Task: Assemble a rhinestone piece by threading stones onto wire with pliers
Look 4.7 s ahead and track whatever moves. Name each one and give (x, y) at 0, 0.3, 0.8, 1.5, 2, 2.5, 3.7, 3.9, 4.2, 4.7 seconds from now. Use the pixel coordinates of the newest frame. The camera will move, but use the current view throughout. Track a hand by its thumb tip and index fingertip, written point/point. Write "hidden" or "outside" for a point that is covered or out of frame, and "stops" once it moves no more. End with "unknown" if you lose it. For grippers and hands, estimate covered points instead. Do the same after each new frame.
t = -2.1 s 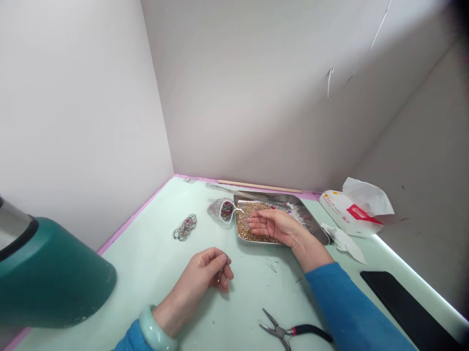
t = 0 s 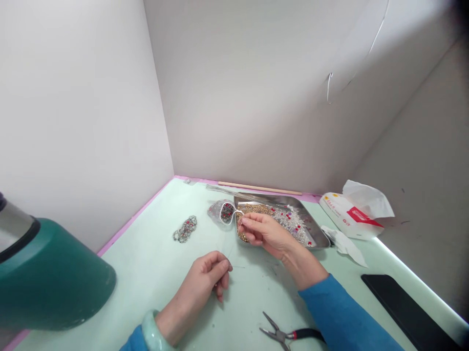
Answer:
silver wire rhinestone piece: (229, 265) (229, 265) (229, 263) (229, 259) (229, 259) (229, 257) (231, 263) (230, 259) (215, 247) (207, 240)
left hand: (233, 261)/(229, 274) (233, 261)/(229, 272) (232, 260)/(229, 272) (232, 262)/(234, 264) (229, 259)/(237, 263) (230, 256)/(234, 267) (235, 264)/(238, 284) (230, 259)/(232, 278) (215, 245)/(218, 263) (206, 237)/(211, 250)
right hand: (242, 219)/(243, 230) (241, 220)/(243, 230) (239, 225)/(238, 228) (232, 235)/(231, 243) (233, 235)/(231, 242) (233, 238)/(226, 241) (223, 253)/(227, 257) (223, 244)/(226, 248) (223, 236)/(223, 241) (218, 241)/(219, 246)

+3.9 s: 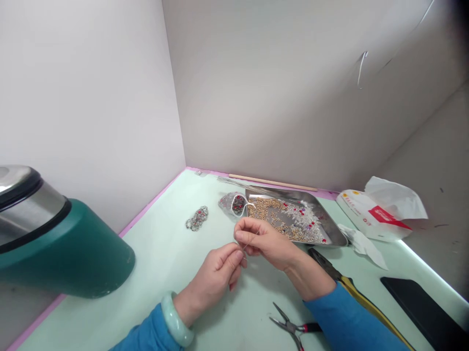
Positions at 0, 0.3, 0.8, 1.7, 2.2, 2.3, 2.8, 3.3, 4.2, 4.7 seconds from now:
silver wire rhinestone piece: (243, 250) (228, 236) (220, 229) (232, 242) (229, 239) (229, 241) (232, 240) (228, 249) (222, 238) (223, 241)
left hand: (243, 250)/(244, 267) (229, 235)/(231, 252) (219, 226)/(223, 240) (227, 249)/(232, 259) (227, 234)/(236, 249) (227, 239)/(237, 247) (229, 235)/(233, 251) (229, 237)/(237, 250) (222, 229)/(227, 238) (225, 230)/(225, 246)
right hand: (236, 235)/(239, 238) (236, 226)/(236, 231) (231, 231)/(231, 236) (244, 240)/(241, 250) (248, 220)/(251, 230) (246, 224)/(250, 237) (239, 234)/(240, 246) (238, 236)/(237, 242) (224, 239)/(224, 249) (225, 234)/(226, 250)

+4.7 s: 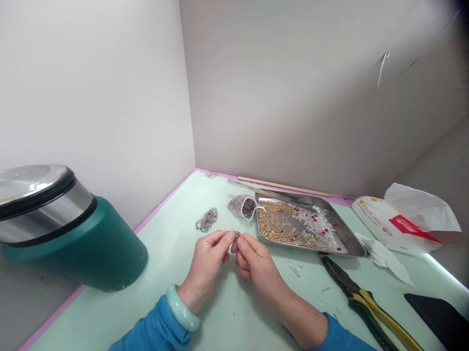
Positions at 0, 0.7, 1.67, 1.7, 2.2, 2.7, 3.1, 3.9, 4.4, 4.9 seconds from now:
silver wire rhinestone piece: (234, 244) (240, 247) (231, 242) (231, 242) (233, 249) (246, 250) (247, 251) (249, 245) stops
left hand: (237, 233)/(236, 249) (238, 236)/(245, 242) (232, 231)/(239, 233) (232, 231)/(239, 234) (234, 231)/(243, 239) (247, 246)/(246, 259) (250, 250)/(247, 261) (252, 245)/(251, 255) stops
right hand: (237, 237)/(237, 253) (243, 232)/(241, 231) (231, 246)/(233, 259) (232, 245)/(234, 259) (278, 233)/(279, 233) (279, 224)/(278, 229) (276, 214)/(281, 224) (263, 210)/(257, 219) stops

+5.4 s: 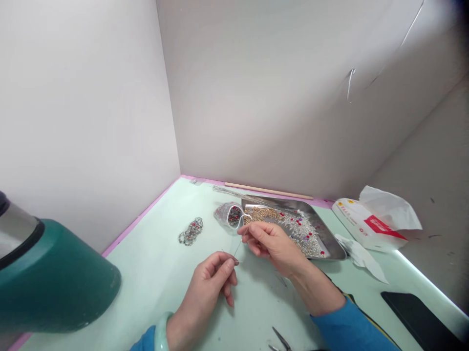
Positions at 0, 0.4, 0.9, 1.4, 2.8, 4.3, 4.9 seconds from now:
silver wire rhinestone piece: (234, 258) (233, 262) (234, 262) (239, 269) (218, 257) (226, 255) (222, 251)
left hand: (236, 260)/(238, 266) (236, 263)/(239, 262) (235, 262)/(239, 274) (243, 271)/(245, 284) (218, 246)/(227, 255) (224, 258)/(227, 270) (222, 249)/(230, 253)
right hand: (248, 224)/(238, 234) (241, 237)/(238, 241) (243, 241)/(233, 237) (237, 255)/(230, 257) (230, 245)/(230, 252) (232, 246)/(234, 256) (246, 232)/(243, 237)

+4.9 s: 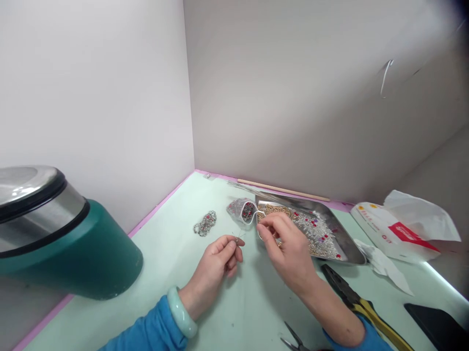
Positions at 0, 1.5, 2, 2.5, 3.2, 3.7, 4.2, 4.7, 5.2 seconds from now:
silver wire rhinestone piece: (237, 243) (236, 246) (242, 260) (237, 262) (234, 244) (235, 246) (244, 252) (245, 252) (242, 246)
left hand: (238, 241)/(245, 246) (237, 239)/(241, 249) (241, 242)/(248, 253) (241, 244)/(245, 262) (232, 234)/(244, 237) (235, 239)/(243, 242) (246, 252)/(250, 261) (247, 249)/(247, 261) (242, 244)/(247, 254)
right hand: (263, 226)/(259, 231) (240, 242)/(240, 262) (244, 237)/(245, 243) (244, 240)/(244, 250) (234, 244)/(236, 258) (233, 248)/(237, 262) (246, 234)/(247, 240) (251, 231)/(252, 242) (262, 232)/(258, 233)

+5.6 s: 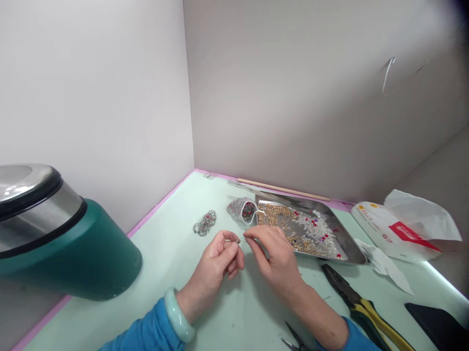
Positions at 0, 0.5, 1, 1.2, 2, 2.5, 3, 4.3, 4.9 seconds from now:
left hand: (240, 241)/(239, 244) (235, 238)/(233, 241) (237, 239)/(247, 234) (238, 241)/(248, 235) (234, 235)/(242, 239) (240, 241)/(244, 259) (245, 246)/(250, 262) (247, 248)/(254, 259) (245, 248)/(246, 257)
right hand: (253, 239)/(244, 240) (244, 247)/(234, 246) (246, 242)/(241, 246) (246, 241)/(241, 249) (246, 249)/(242, 253) (251, 240)/(247, 249) (253, 239)/(252, 249) (249, 236)/(243, 235) (251, 241)/(243, 244)

